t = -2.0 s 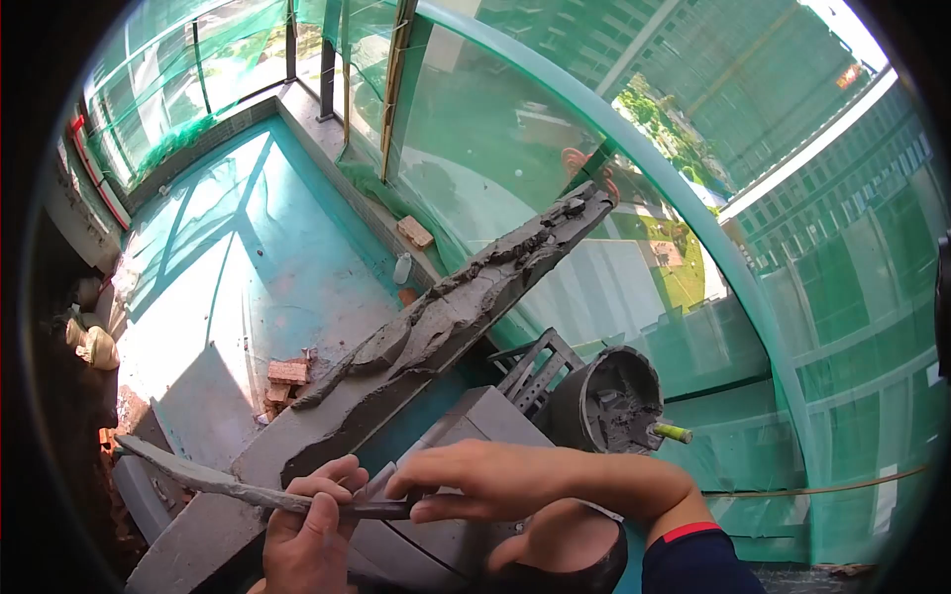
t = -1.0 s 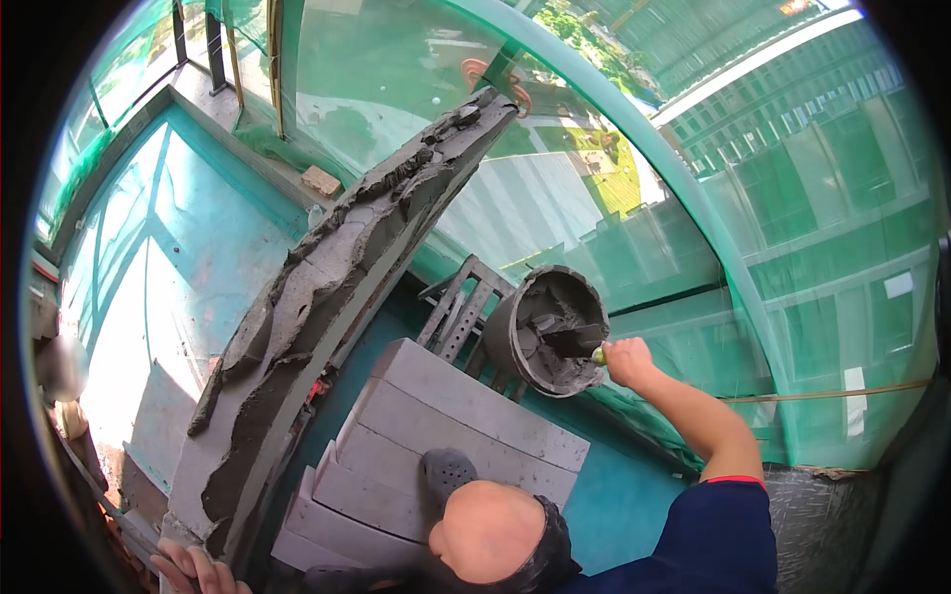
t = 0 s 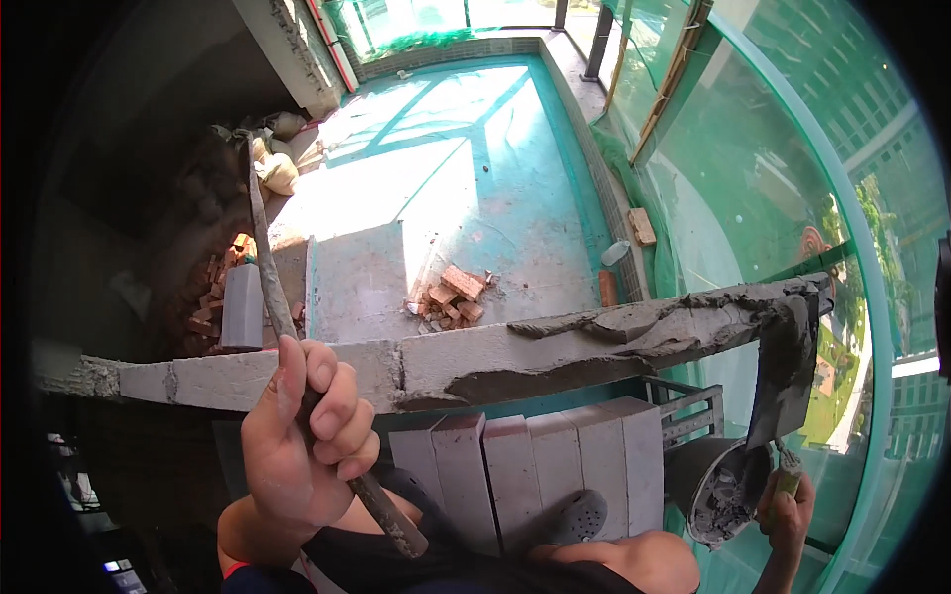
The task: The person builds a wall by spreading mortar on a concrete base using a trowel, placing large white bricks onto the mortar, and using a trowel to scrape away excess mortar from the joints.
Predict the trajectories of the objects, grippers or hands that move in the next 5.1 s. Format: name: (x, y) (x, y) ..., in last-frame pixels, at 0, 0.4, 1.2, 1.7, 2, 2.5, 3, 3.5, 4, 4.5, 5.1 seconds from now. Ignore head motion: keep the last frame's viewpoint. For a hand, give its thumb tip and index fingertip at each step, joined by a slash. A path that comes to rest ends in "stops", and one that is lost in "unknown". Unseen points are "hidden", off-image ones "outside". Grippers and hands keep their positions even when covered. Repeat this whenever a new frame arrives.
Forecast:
long all-metal brick trowel: (279, 312) (225, 360) (251, 321) (264, 303) (238, 286) (257, 341) (242, 342) (276, 357) stops
green-handled trowel: (779, 408) (584, 328) (805, 295) (738, 517) (726, 522) (740, 513) stops
large white brick: (642, 463) (642, 463) (642, 463) (642, 463) (642, 463) (642, 463) (642, 463) (642, 463) (640, 496) (658, 495) (689, 521)
left hand: (276, 336)/(319, 378) (219, 383)/(259, 417) (255, 376)/(288, 423) (249, 319)/(272, 351) (251, 337)/(246, 343) (250, 373)/(239, 366) (232, 374)/(226, 368) (246, 356)/(228, 334) (640, 430)/(620, 394) (663, 438)/(640, 402) (699, 496)/(662, 438)
right hand: (782, 493)/(777, 482) (674, 418)/(672, 374) (793, 396)/(819, 359) (742, 526)/(750, 527) (733, 522)/(743, 524) (644, 558)/(646, 571) (653, 576)/(629, 583) (651, 575)/(628, 576) (652, 574)/(628, 572) (659, 586)/(645, 584) outside

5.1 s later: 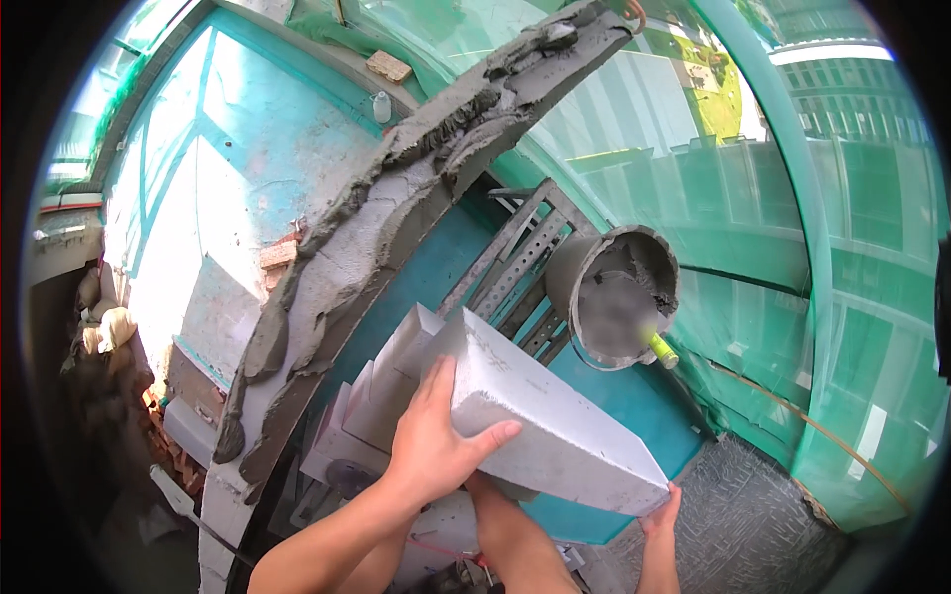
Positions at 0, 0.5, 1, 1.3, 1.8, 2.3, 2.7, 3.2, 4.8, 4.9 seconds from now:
long all-metal brick trowel: (198, 521) (198, 521) (198, 521) (198, 521) (198, 521) (198, 521) (198, 521) (198, 521) (236, 487) (226, 493)
large white brick: (547, 428) outside hidden hidden outside (545, 13) (514, 51) (500, 84) (541, 41) (541, 41)
left hand: (514, 430)/(443, 365) outside outside outside (310, 592)/(295, 544) (254, 426)/(276, 405) (283, 408)/(274, 390) (276, 373)/(277, 362) (258, 523)/(263, 524) (252, 528)/(258, 530)
right hand: (672, 485)/(654, 476) (799, 494)/(782, 473) (851, 535)/(831, 487) (920, 222)/(867, 227) outside/(745, 3) outside outside outside (679, 485)/(683, 468) (652, 510)/(658, 486)

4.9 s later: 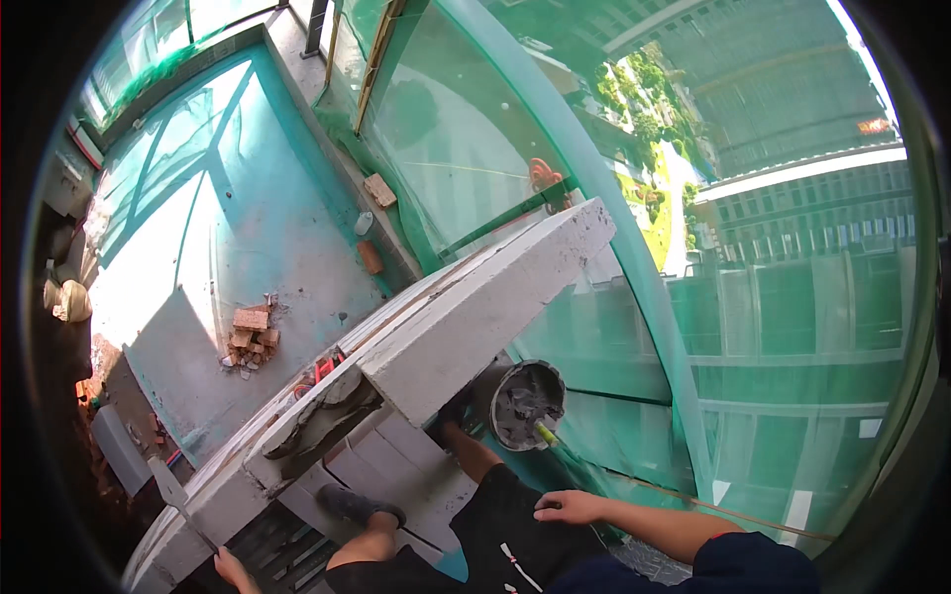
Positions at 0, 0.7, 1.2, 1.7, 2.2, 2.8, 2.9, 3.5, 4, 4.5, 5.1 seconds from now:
long all-metal brick trowel: (184, 512) (454, 414) (564, 352) (534, 317) (518, 291) (537, 254) (537, 250) (532, 261) (559, 332) (501, 354) (454, 339)
left hand: (213, 547)/(214, 551) (587, 389)/(579, 418) (477, 354)/(456, 261) (437, 359)/(440, 275) (432, 356)/(438, 273) (431, 359)/(440, 277) (432, 359)/(440, 277) (438, 354)/(444, 274) (438, 340)/(418, 285) (464, 304)/(446, 263) (446, 307)/(430, 272)
right hand: (539, 507)/(543, 502) (553, 470)/(530, 450) (577, 396)/(579, 412) (542, 327)/(533, 335) (526, 301)/(515, 314) (563, 306)/(566, 291) (560, 312)/(570, 291) (556, 333)/(558, 308) (556, 381)/(544, 399) (537, 417)/(525, 426) (504, 401)/(507, 409)

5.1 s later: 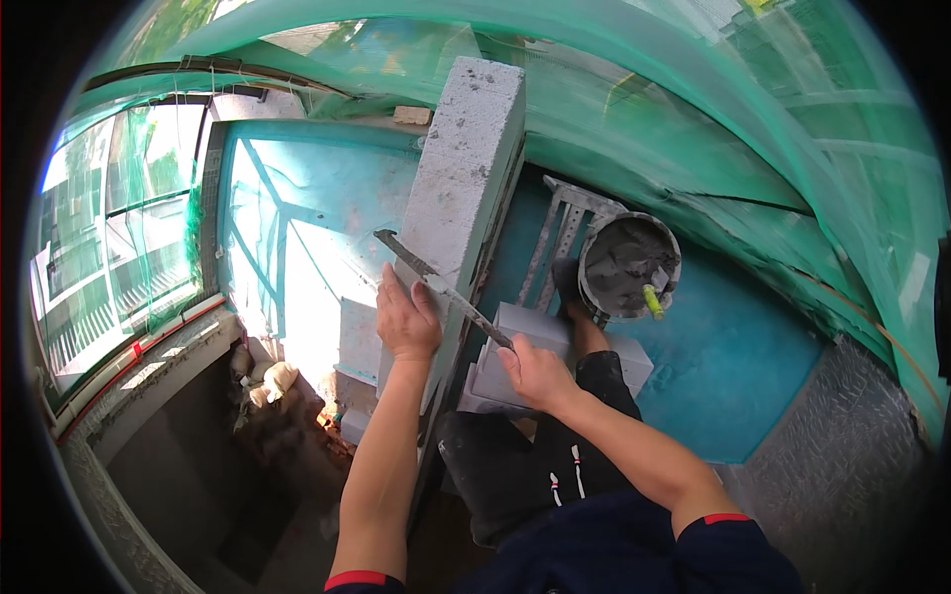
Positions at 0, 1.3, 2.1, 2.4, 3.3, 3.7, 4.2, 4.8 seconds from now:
long all-metal brick trowel: (453, 297) (471, 191) (437, 210) (425, 246) (415, 301) (508, 276) (465, 374) (467, 363)
left hand: (416, 289)/(385, 270) (405, 293)/(382, 274) (408, 299)/(385, 282) (405, 306)/(383, 290) (403, 309)/(390, 295) (390, 317)/(378, 295) (386, 305)/(377, 281) (416, 294)/(398, 281)
right hand: (497, 359)/(514, 357) (501, 268)/(518, 277) (496, 274)/(516, 281) (493, 301)/(516, 307) (483, 338)/(503, 344) (511, 354)/(507, 368) (443, 402)/(437, 418) (438, 383)/(433, 400)

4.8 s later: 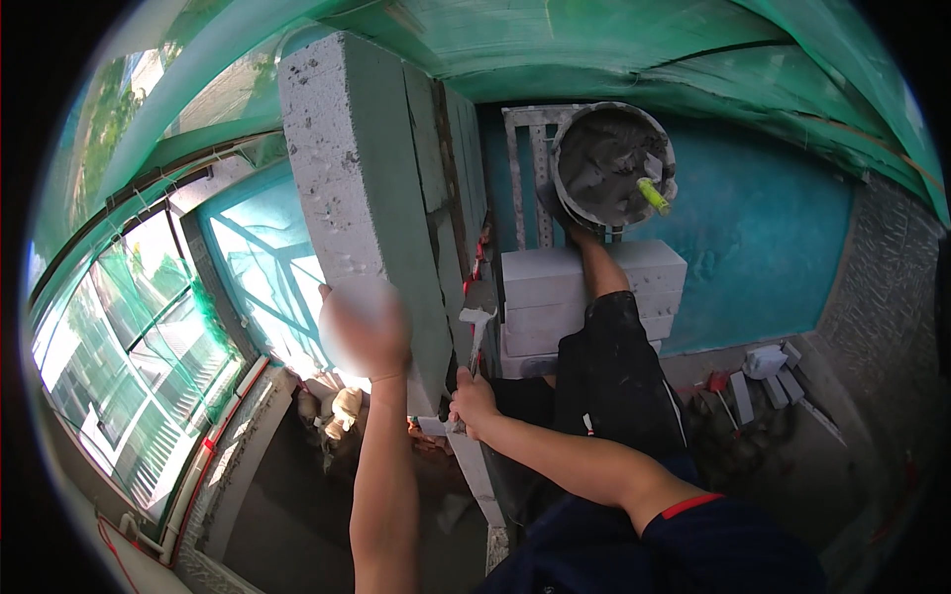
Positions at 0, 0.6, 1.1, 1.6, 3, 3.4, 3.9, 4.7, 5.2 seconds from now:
long all-metal brick trowel: (477, 336) (454, 298) (449, 261) (487, 369) (454, 271) (443, 157) (632, 190) outside (318, 74)
left hand: (380, 296)/(359, 291) (395, 292)/(323, 287) (397, 296)/(325, 291) (396, 294)/(323, 289) (372, 301)/(326, 290) (369, 309)/(325, 299) (374, 309)/(329, 299) (414, 282)/(360, 273) (406, 265)/(355, 260)
right hand: (455, 368)/(457, 386) (441, 345)/(442, 364) (449, 323)/(455, 337) (487, 388)/(479, 416) (458, 319)/(455, 344) (459, 204)/(456, 239) (606, 237)/(611, 246) outside (295, 53)/(305, 18)

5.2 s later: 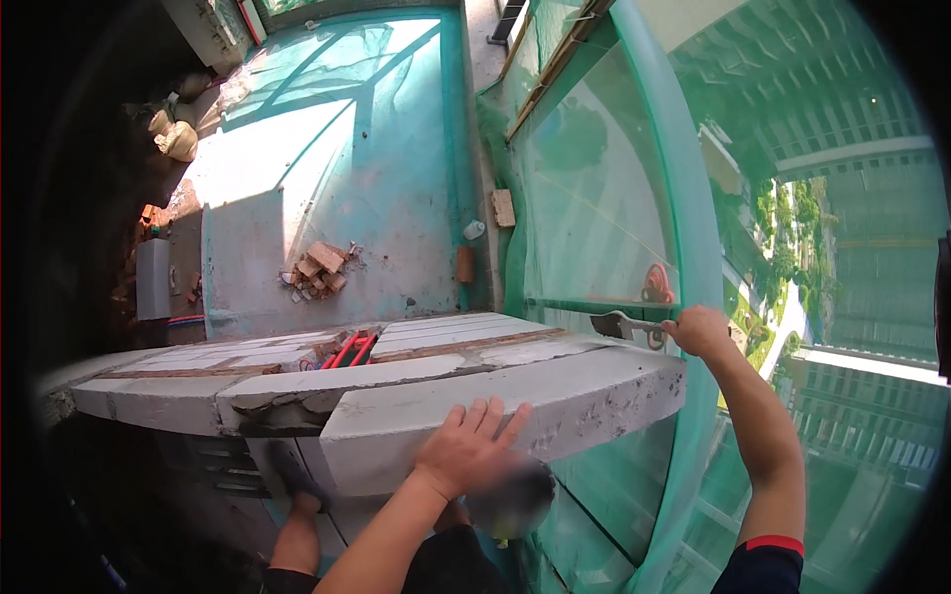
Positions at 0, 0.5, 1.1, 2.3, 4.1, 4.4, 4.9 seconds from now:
long all-metal brick trowel: (636, 324) (522, 350) (350, 359) (268, 394) (243, 447) (248, 425) (301, 388)
left hand: (518, 453)/(525, 406) (529, 449)/(534, 406) (495, 540)/(501, 519) (369, 508)/(360, 500) (352, 519)/(342, 503) (350, 512)/(345, 506) (347, 509)/(342, 501)
right hand: (667, 324)/(685, 334) (566, 340)/(589, 351) (390, 348)/(430, 369) (280, 407)/(295, 401) (267, 497)/(286, 504) (276, 460)/(295, 459) (319, 416)/(348, 411)

